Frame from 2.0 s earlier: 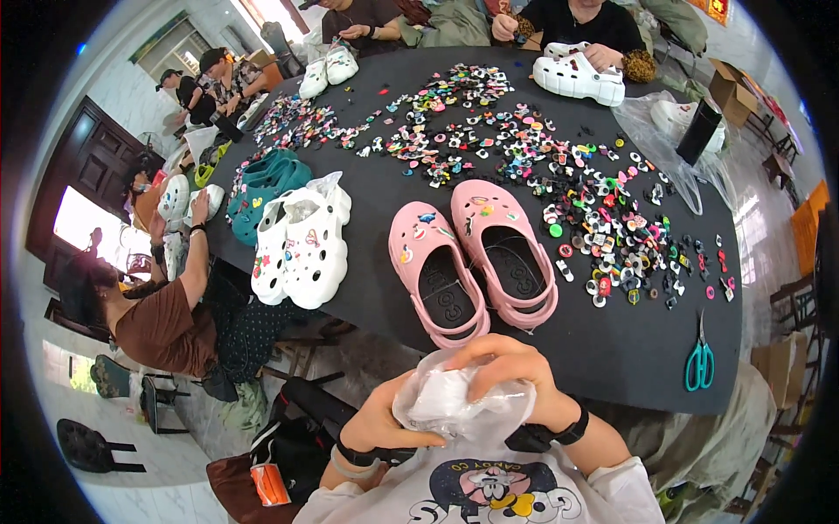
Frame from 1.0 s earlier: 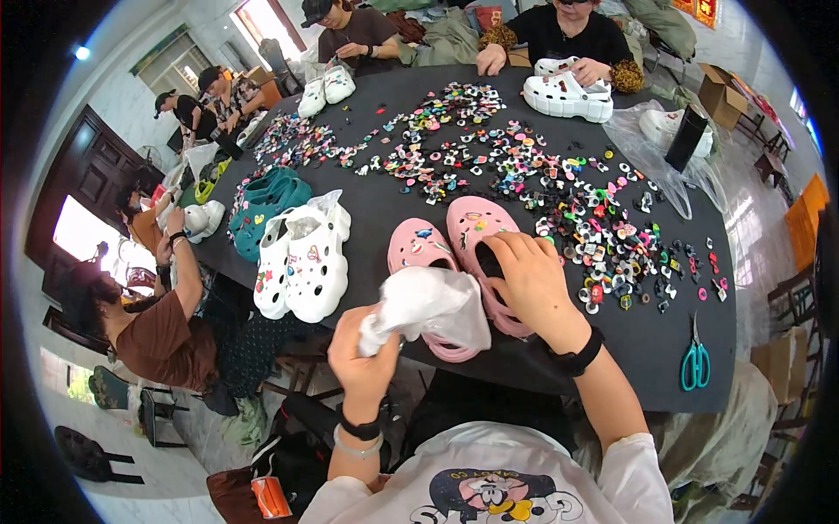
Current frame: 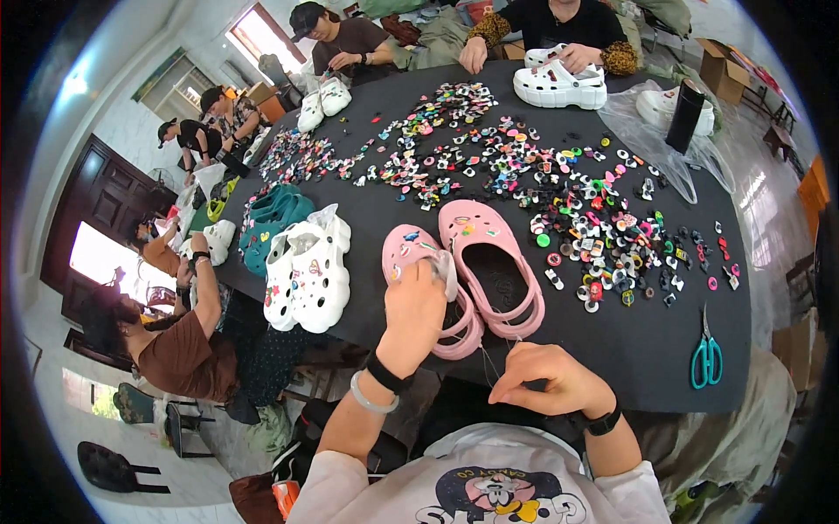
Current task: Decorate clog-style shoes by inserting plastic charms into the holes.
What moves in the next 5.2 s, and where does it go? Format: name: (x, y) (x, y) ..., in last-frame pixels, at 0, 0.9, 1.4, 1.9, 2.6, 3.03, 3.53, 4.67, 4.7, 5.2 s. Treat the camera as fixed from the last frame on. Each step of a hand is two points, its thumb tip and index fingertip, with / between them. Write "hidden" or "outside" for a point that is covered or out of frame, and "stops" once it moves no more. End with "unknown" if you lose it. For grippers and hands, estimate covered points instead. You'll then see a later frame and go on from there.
crumpled translucent plastic bag: (437, 269) (426, 294) (415, 308) (408, 311) stops
pink clog with shark charm: (426, 278) (417, 289) (417, 299) stops
pink clog with pineapple charm: (489, 267) (482, 301) stops
teal scissors: (707, 355) (707, 355) (707, 355) (707, 355) (698, 345) (705, 357) (621, 408) (511, 441) (511, 440) (500, 435)
thin white string: (490, 364) (436, 402) (455, 397) (446, 405) (458, 402) (451, 396) (446, 396) (448, 393) (448, 393) (400, 386)
left hand: (437, 298)/(436, 290) (425, 316)/(422, 307) (427, 346)/(429, 333) (395, 376)/(404, 347) (431, 429)/(431, 419) (439, 434)/(437, 425) (437, 432)/(435, 424) (437, 434)/(436, 424) (437, 433)/(436, 424) (433, 440)/(433, 429)
right hand: (502, 400)/(494, 400) (473, 431)/(444, 436) (503, 428)/(473, 425) (488, 440)/(472, 436) (691, 364)/(709, 342) (701, 374)/(721, 343) (629, 424)/(637, 378) (529, 473)/(493, 435) (534, 475)/(494, 438) (509, 466)/(490, 436)

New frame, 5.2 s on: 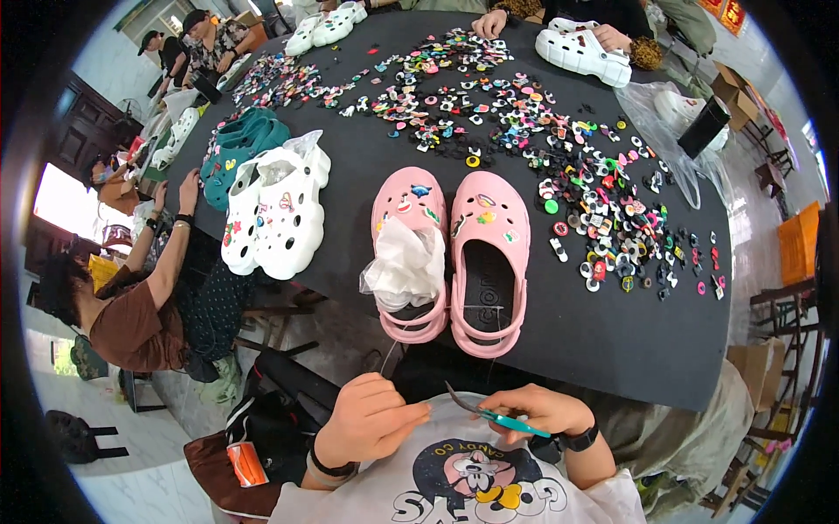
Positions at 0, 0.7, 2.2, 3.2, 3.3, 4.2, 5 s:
crumpled translucent plastic bag: (404, 265) (404, 265) (402, 259) (379, 179) (379, 181) (455, 215) (475, 216)
pink clog with shark charm: (409, 252) (409, 252) (406, 231) (426, 191) (427, 191) (472, 265) (475, 265)
pink clog with pineapple charm: (489, 262) (489, 262) (486, 260) (401, 260) (401, 260) (395, 266) (398, 256)
teal scissors: (502, 419) (698, 345) stops
left hand: (421, 420)/(423, 409) (255, 409)/(256, 409) (467, 299)/(432, 271) (364, 226)/(381, 200) (365, 226)/(384, 200) (404, 233)/(420, 230) (393, 297)/(359, 243)
right hand: (501, 449)/(475, 412) (694, 334)/(701, 320) (691, 363)/(708, 348) (593, 351)/(605, 319) (584, 352)/(593, 316) (491, 366)/(513, 304) (499, 340)/(521, 286)

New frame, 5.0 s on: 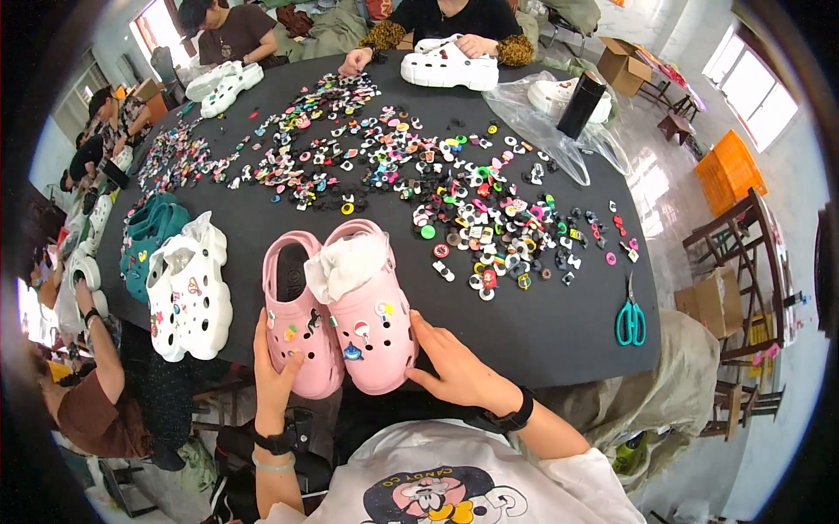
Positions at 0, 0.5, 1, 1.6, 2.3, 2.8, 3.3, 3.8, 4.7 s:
white and yellow cup charm: hidden hidden (495, 242) (390, 345) (385, 333) (380, 331) (387, 335) stops
left hand: (305, 354)/(264, 312) (263, 337)/(265, 319) (269, 327)/(276, 311) (272, 327)/(277, 310) (271, 334)/(278, 315) (262, 335)/(271, 314) (259, 332)/(277, 315) (273, 337)/(285, 315) (262, 337)/(276, 317)
right hand: (410, 370)/(416, 315) (513, 247)/(509, 226) (504, 244)/(509, 234) (411, 346)/(413, 334) (400, 348)/(419, 288) (387, 348)/(404, 277) (388, 344)/(398, 285) (408, 350)/(408, 289) (436, 335)/(437, 288)

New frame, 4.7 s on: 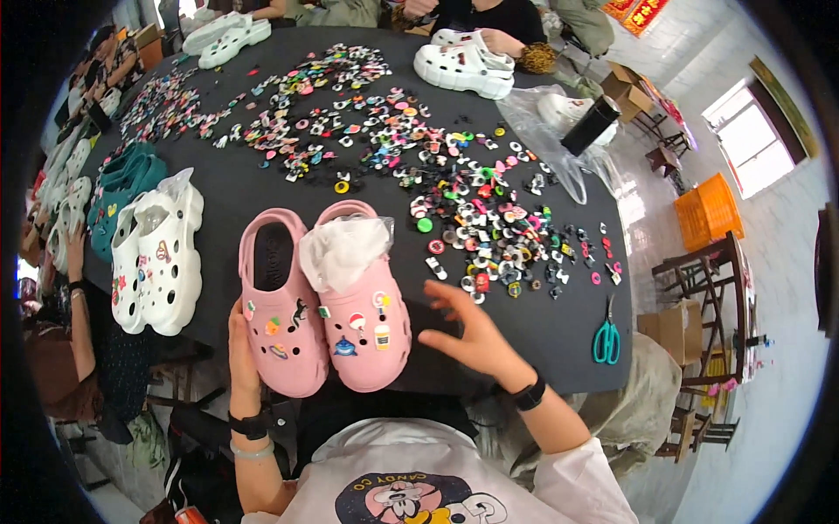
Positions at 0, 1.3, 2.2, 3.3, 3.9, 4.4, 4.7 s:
small white cartoon charm: hidden (422, 336) (269, 354) (261, 344) (272, 334) stops
left hand: (234, 315)/(250, 293) (235, 342)/(227, 317) (262, 361)/(257, 347) (258, 351)/(254, 342) (265, 339)/(248, 319) (269, 340)/(257, 309) (269, 339)/(258, 313)
right hand: (426, 333)/(432, 284) (430, 348)/(422, 326) (411, 355)/(408, 336) (438, 339)/(439, 326) (438, 341)/(438, 331) (426, 355)/(428, 342) (423, 351)/(427, 332)

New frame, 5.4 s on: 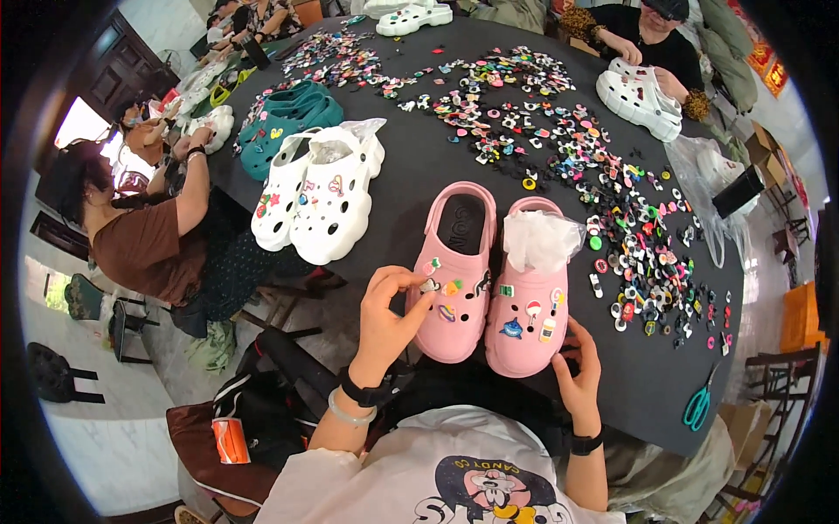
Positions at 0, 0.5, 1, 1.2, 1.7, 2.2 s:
crumpled translucent plastic bag: (541, 240) (541, 240) (476, 189) (459, 174) (444, 168) (432, 161)
pink clog with shark charm: (530, 290) (531, 288) (466, 246) (456, 232) (440, 223) (423, 213)
pink clog with pineapple charm: (454, 272) (453, 273) (401, 219) (390, 214) (375, 207) (358, 192)
white and yellow cup charm: (548, 330) (548, 330) (467, 278) (460, 259) (442, 250) (423, 238)
small white cartoon charm: (430, 286) (431, 285) (375, 220) (365, 217) (352, 209) hidden
left hand: (427, 297)/(421, 281) (447, 341)/(409, 275) (389, 286)/(362, 245) (383, 280)/(354, 244) (364, 271)/(306, 232) (339, 248)/(299, 215)
right hand: (552, 357)/(571, 320) (526, 380)/(572, 323) (472, 340)/(505, 284) (465, 322)/(497, 263) (445, 317)/(476, 259) (426, 305)/(455, 249)

